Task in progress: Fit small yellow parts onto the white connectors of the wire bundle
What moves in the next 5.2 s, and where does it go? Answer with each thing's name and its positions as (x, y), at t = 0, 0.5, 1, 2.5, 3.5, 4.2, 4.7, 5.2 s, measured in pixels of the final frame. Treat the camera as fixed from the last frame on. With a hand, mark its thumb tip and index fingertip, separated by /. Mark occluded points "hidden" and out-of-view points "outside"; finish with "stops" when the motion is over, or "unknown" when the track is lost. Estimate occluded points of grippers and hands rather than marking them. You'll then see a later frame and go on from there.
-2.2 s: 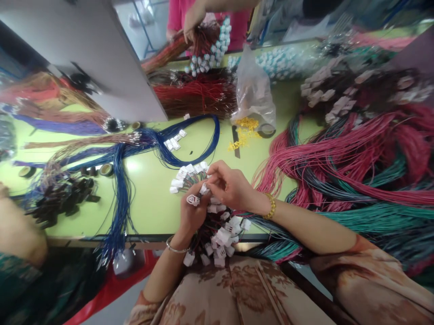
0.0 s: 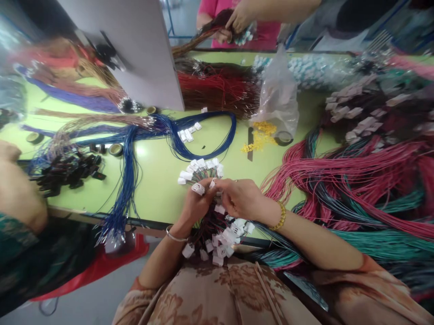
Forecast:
left hand: (219, 186)/(222, 184) (207, 179)/(208, 181) unknown
right hand: (224, 196)/(214, 189) (214, 195)/(209, 186) (244, 177)/(237, 178) (240, 160)/(238, 158) (226, 189)/(226, 195) (216, 180)/(230, 189) (198, 200)/(212, 201) (203, 202)/(206, 202)

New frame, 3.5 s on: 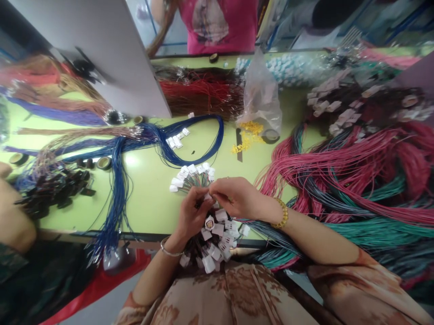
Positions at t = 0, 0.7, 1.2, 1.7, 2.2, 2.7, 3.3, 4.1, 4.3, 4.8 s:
wire bundle with white connectors: (205, 216) (202, 215) (198, 217) stops
small yellow plastic part: hidden hidden hidden hidden hidden hidden (243, 147) (212, 165) (213, 171) (215, 171)
left hand: (211, 199)/(208, 196) (224, 226)/(234, 227) (237, 248)/(240, 242) (199, 227)/(201, 202) (187, 177)/(194, 180) (206, 186)/(206, 186) (208, 194)/(204, 187) (204, 187)/(201, 181) (196, 182)/(200, 178) (200, 184)/(200, 182)
right hand: (216, 195)/(216, 201) (206, 186)/(221, 193) (191, 207)/(205, 207) (195, 210)/(198, 209) (204, 225)/(204, 210) (211, 227)/(214, 231) (247, 151)/(246, 152) (213, 171)/(213, 167) (214, 175)/(212, 170) (216, 174)/(213, 169)

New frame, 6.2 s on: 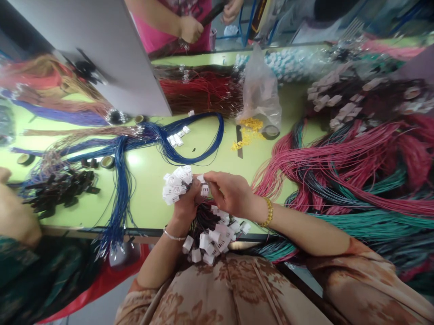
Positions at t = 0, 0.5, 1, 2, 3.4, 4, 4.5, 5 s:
small yellow plastic part: hidden hidden (237, 146) (215, 168) hidden hidden hidden hidden
left hand: (200, 179)/(200, 183) (198, 175)/(197, 172) (199, 181)/(202, 183) (202, 179)/(201, 178) (202, 178)/(201, 189) (198, 175)/(192, 189) (202, 179)/(207, 178) (205, 187)/(206, 184)
right hand: (210, 185)/(200, 184) (204, 176)/(202, 174) (242, 147)/(237, 146) (214, 169)/(214, 167) (211, 185)/(202, 187) (202, 194)/(189, 181) (234, 151)/(230, 152) (231, 149)/(230, 151)

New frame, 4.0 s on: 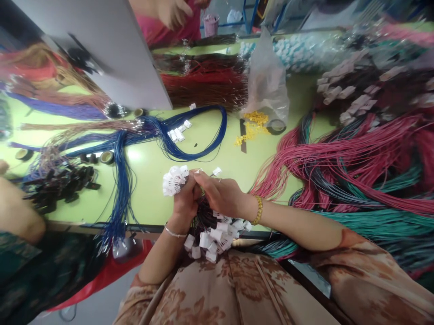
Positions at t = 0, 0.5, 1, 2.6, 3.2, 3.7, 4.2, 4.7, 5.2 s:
small yellow plastic part: hidden hidden hidden hidden hidden hidden hidden (213, 156) (211, 166)
left hand: (200, 172)/(194, 186) (203, 177)/(209, 175) (207, 185)/(207, 181) (204, 181)/(203, 178) (203, 179)/(198, 177) (196, 174)/(196, 170) (193, 173)/(200, 174) (200, 177)/(203, 176) (203, 177)/(204, 177)
right hand: (204, 191)/(191, 178) (237, 147)/(233, 148) (234, 144)/(232, 147) (213, 175)/(207, 180) (203, 188)/(194, 176) (227, 147)/(224, 144) (231, 140)/(231, 143) (216, 157)/(213, 155) (212, 167)/(211, 167)

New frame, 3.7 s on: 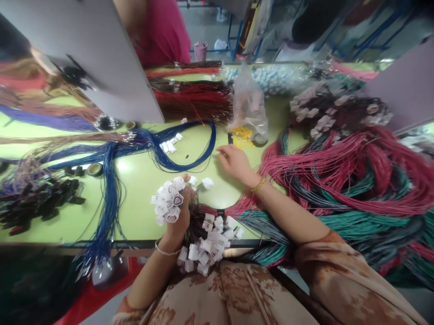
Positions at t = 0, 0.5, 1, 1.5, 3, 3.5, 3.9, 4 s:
small yellow plastic part: hidden hidden (204, 168) (202, 177) hidden hidden hidden hidden
small yellow plastic part: hidden hidden hidden hidden hidden (215, 148) (206, 172) (206, 173)
left hand: (188, 185)/(188, 181) (186, 184)/(192, 185) (192, 188)/(195, 187) (194, 188)/(196, 187) unknown
right hand: (217, 158)/(214, 156) (221, 152)/(221, 155) (207, 169)/(204, 166) (203, 178)/(203, 178) (221, 140)/(218, 136) (213, 146)/(216, 145) (207, 171)/(207, 169) (206, 171)/(207, 169)

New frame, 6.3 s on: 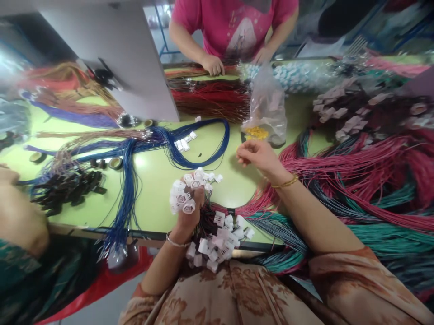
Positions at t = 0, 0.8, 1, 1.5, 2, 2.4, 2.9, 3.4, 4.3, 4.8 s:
small yellow plastic part: (239, 158) (218, 181) (216, 180) (217, 180) (216, 178) (217, 179) (217, 180) (213, 186) hidden hidden
right hand: (236, 152)/(238, 153) (218, 182)/(212, 180) (215, 180)/(213, 180) (215, 181)/(211, 180) (217, 180)/(214, 176) (219, 181)/(217, 178) (216, 183)/(219, 179) (219, 185)/(213, 187) (219, 188)/(218, 190) (218, 188)/(216, 193)

